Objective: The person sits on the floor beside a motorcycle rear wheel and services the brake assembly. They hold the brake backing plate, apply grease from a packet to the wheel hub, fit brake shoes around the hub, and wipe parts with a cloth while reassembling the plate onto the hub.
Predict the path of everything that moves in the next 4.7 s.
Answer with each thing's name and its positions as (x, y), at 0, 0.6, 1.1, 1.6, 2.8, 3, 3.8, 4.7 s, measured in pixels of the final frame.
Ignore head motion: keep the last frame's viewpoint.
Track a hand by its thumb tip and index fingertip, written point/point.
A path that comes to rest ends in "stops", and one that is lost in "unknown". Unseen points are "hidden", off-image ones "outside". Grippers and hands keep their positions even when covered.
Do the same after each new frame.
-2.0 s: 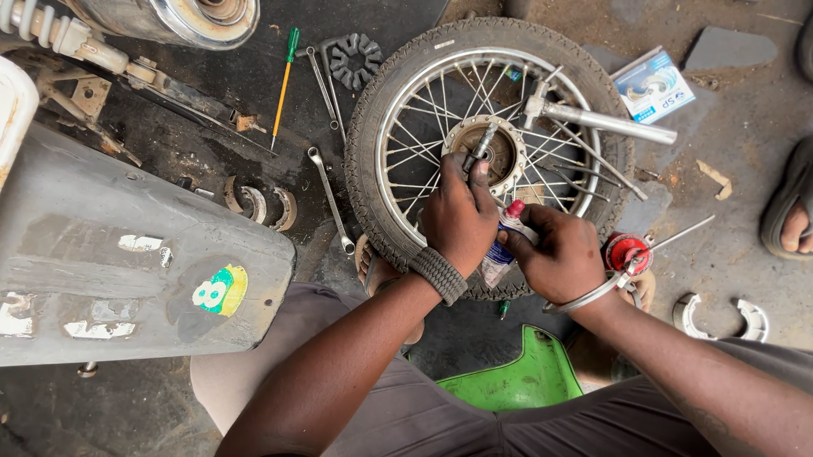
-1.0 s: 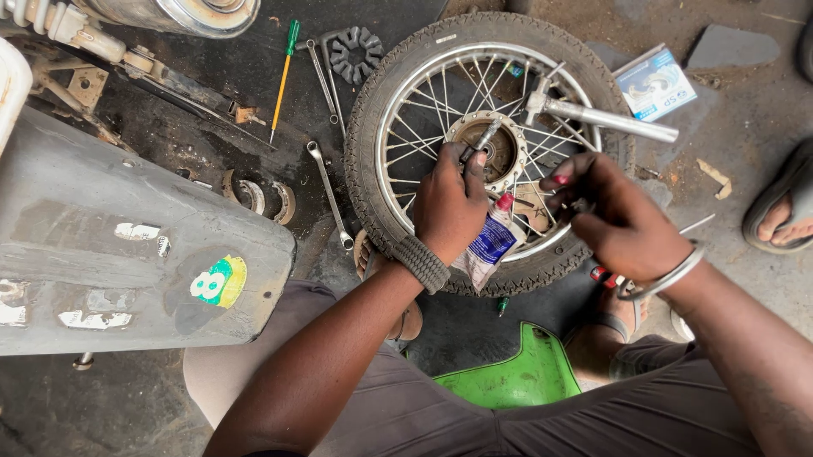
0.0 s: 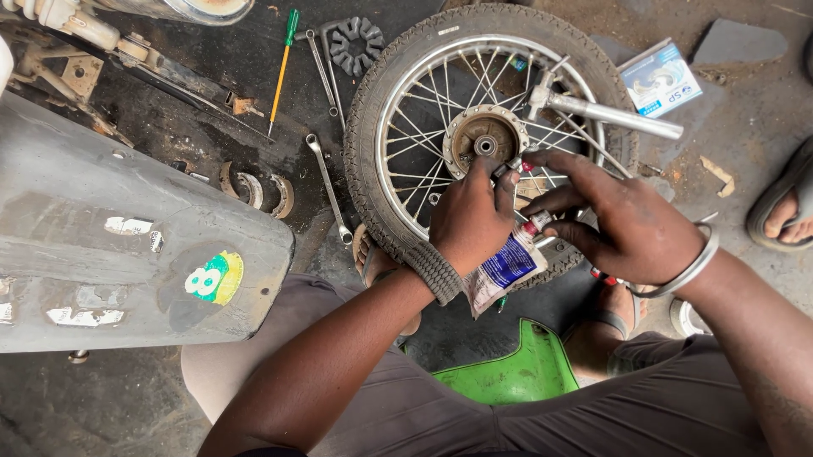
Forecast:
metal brake cam shaft: (511, 168) (511, 169) (509, 176) (512, 162) (528, 181) (519, 192) (531, 189) (522, 178)
blue and white grease packet: (507, 268) (505, 270) (518, 277) (579, 298) stops
dirty grey cloth: hidden hidden hidden (458, 267) hidden hidden hidden (477, 250)
left hand: (515, 179)/(496, 175) (517, 188)/(502, 177) (520, 186)/(504, 181) (504, 178)/(502, 182) (518, 201)/(507, 191) (514, 207)/(508, 193) (515, 205)/(511, 191) (508, 184)/(515, 193)
right hand: (550, 231)/(534, 152) (535, 226)/(527, 157) (532, 232)/(530, 158) (576, 281)/(554, 204) (574, 228)/(543, 192) (570, 224)/(541, 185) (574, 232)/(547, 194) (581, 229)/(549, 183)

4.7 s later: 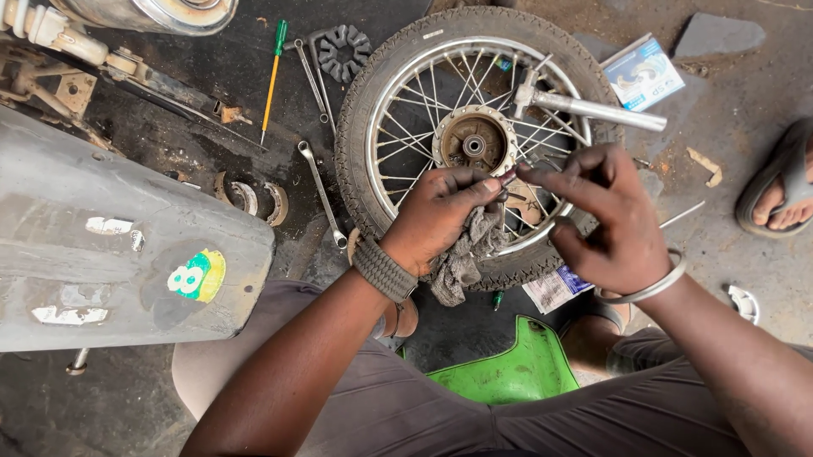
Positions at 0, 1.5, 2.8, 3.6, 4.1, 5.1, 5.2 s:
metal brake cam shaft: (507, 179) (497, 169) (496, 154) (478, 142) (484, 142) (485, 157) (484, 151)
dirty grey cloth: (466, 251) (472, 241) (477, 230) (468, 227) (472, 224) (483, 227) (479, 227)
left hand: (492, 185)/(501, 194) (481, 170)/(493, 183) (474, 159)/(491, 169) (461, 150)/(476, 175) (462, 153)/(476, 175) (469, 159)/(491, 172) (464, 160)/(486, 174)
right hand: (566, 225)/(530, 181) (545, 199)/(517, 174) (552, 237)/(525, 159) (548, 193)/(513, 152) (574, 203)/(535, 139) (531, 192)/(502, 149) (534, 194)/(505, 156)

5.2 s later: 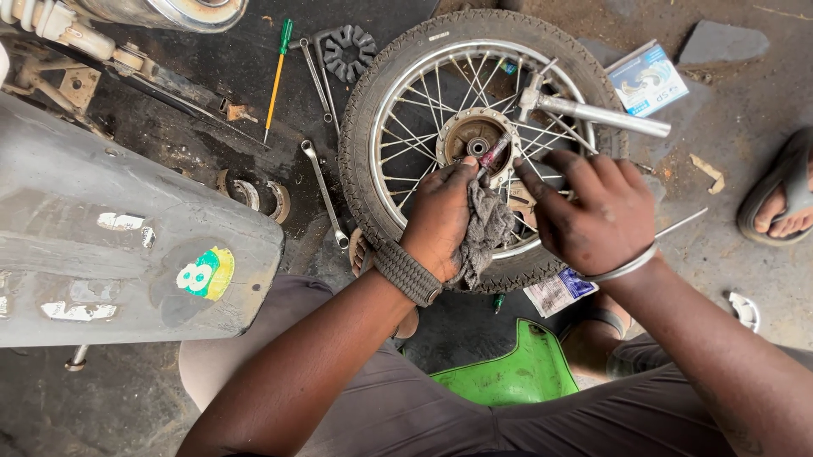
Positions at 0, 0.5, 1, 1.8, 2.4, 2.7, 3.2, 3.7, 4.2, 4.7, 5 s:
metal brake cam shaft: (493, 152) (497, 160) (497, 151) (520, 179) (504, 161) (500, 159) (482, 141) (470, 129) (501, 142) (569, 117) (651, 103)
dirty grey cloth: (485, 228) (489, 230) (485, 233) (499, 222) (485, 229) (479, 233) (494, 231) (507, 243) (551, 251) stops
left hand: (472, 161)/(494, 176) (477, 159)/(497, 177) (476, 162)/(494, 180) (499, 179)/(492, 182) (491, 166)/(485, 169) (481, 163)/(487, 180) (476, 156)/(484, 166) (473, 148)/(475, 151) (505, 168)/(512, 172) (513, 179)/(518, 174) (466, 214)/(452, 186)
right hand: (542, 197)/(515, 158) (544, 199)/(513, 156) (553, 199)/(524, 150) (559, 196)/(544, 160) (544, 207)/(525, 162) (546, 208)/(532, 175) (515, 230)/(527, 221) (534, 244)/(545, 232) (525, 184)/(548, 165) (576, 142)/(595, 142) (662, 114)/(677, 124)

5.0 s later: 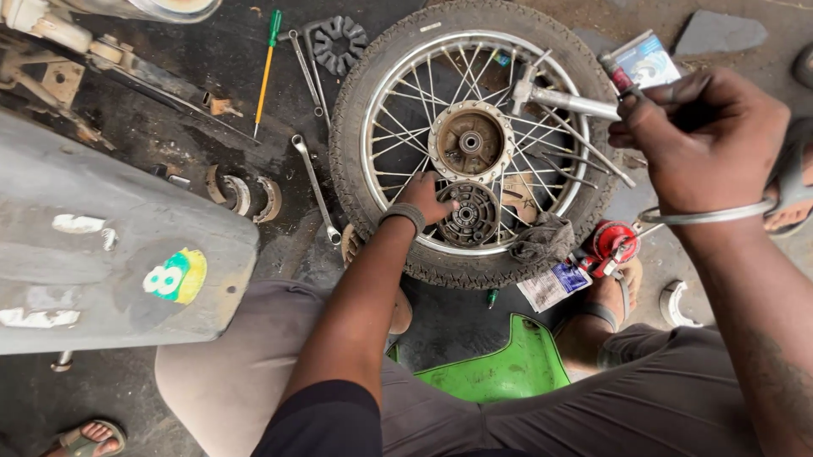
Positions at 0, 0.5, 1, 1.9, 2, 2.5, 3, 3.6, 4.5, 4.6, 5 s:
metal brake cam shaft: (625, 86) (622, 73) (599, 71) (492, 131) (493, 131) (496, 130) (484, 137) (492, 125) (483, 129) (499, 113) (512, 112)
round metal brake backing plate: (466, 213) (471, 215) (460, 226) (262, 243) (265, 243) (298, 226) (323, 218) (266, 233) (302, 219) (304, 217) (294, 221)
left hand: (452, 204)/(438, 177) (458, 199)/(446, 175) (473, 208)/(456, 203) (461, 179)/(441, 123) (463, 182)/(444, 130) (480, 188)/(459, 145) (486, 193)/(466, 151) (475, 191)/(444, 133) (476, 187)/(450, 145) (474, 184)/(450, 149) (471, 186)/(460, 152)
right hand: (636, 97)/(651, 108) (647, 95)/(657, 100) (633, 95)/(631, 96) (536, 138)/(549, 128) (529, 140)/(543, 125) (511, 142)/(532, 129) (496, 149)/(499, 124) (503, 142)/(519, 139) (514, 183)/(469, 130) (511, 186)/(460, 138) (564, 170)/(546, 117)

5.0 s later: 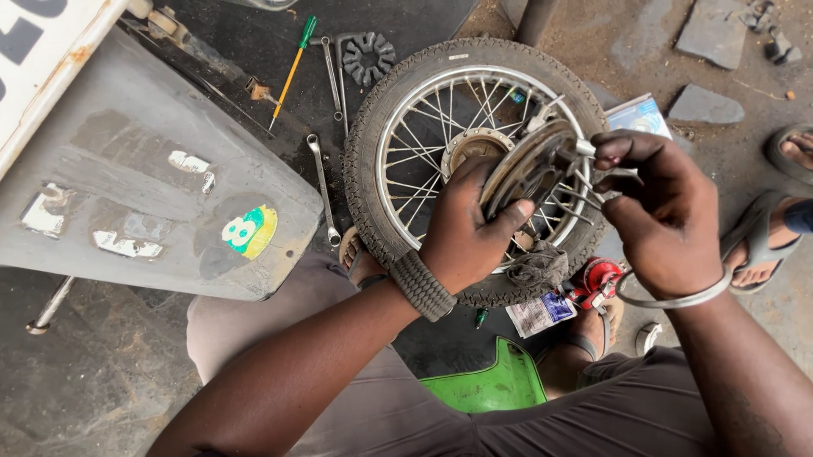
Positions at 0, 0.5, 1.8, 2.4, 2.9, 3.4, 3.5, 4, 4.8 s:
metal brake cam shaft: (579, 147) (582, 137) (564, 177) (555, 175) (540, 166) (526, 130) (529, 138) (498, 128) (524, 138)
round metal brake backing plate: (528, 171) (532, 161) (535, 172) (525, 170) (512, 163) (506, 148) (511, 155) (466, 140) (493, 155)
left hand: (530, 204)/(522, 174) (534, 202)/(526, 169) (511, 206)/(540, 172) (507, 206)/(532, 172) (498, 197)/(514, 161) (474, 184)/(501, 141) (476, 188)/(503, 144) (474, 166)/(464, 143) (497, 181)/(493, 161)
right hand: (614, 204)/(610, 157) (602, 244)/(652, 160) (618, 220)/(632, 142) (592, 225)/(586, 159) (601, 222)/(594, 161) (582, 258)/(565, 217) (585, 254)/(567, 212) (600, 240)/(590, 220) (623, 311)/(603, 276)

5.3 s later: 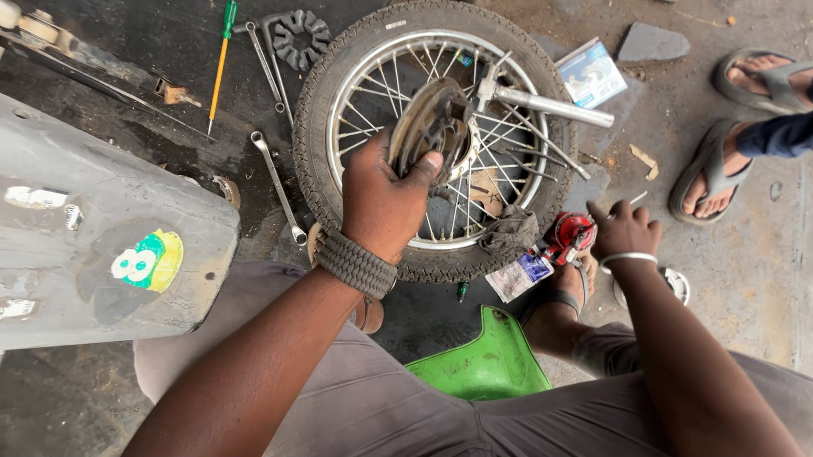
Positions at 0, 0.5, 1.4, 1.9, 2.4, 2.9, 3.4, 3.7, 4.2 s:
metal brake cam shaft: (462, 107) (446, 91) (444, 96) (446, 101) (447, 97) (441, 72) (419, 23) (381, 19) (423, 27)
dirty grey cloth: (509, 234) (504, 226) (484, 183) (480, 188) (474, 179) (520, 199) (541, 141) (521, 189) (430, 174)
round metal brake backing plate: (431, 131) (421, 118) (418, 122) (420, 125) (421, 123) (427, 116) (446, 89) (453, 63) (477, 77)
left hand: (437, 158)/(429, 134) (426, 145)/(421, 125) (427, 147)/(421, 135) (429, 151)/(423, 136) (429, 147)/(425, 131) (429, 136)/(428, 121) (423, 104)/(422, 87) (418, 79)/(428, 61) (427, 83)/(440, 65)
right hand: (604, 236)/(586, 206) (519, 232)/(522, 221) (522, 214)/(535, 210) (536, 239)/(524, 226) (523, 192)/(535, 194) (585, 151)/(607, 163) (593, 164)/(592, 157) (538, 170)/(537, 192) (477, 184)/(473, 162)

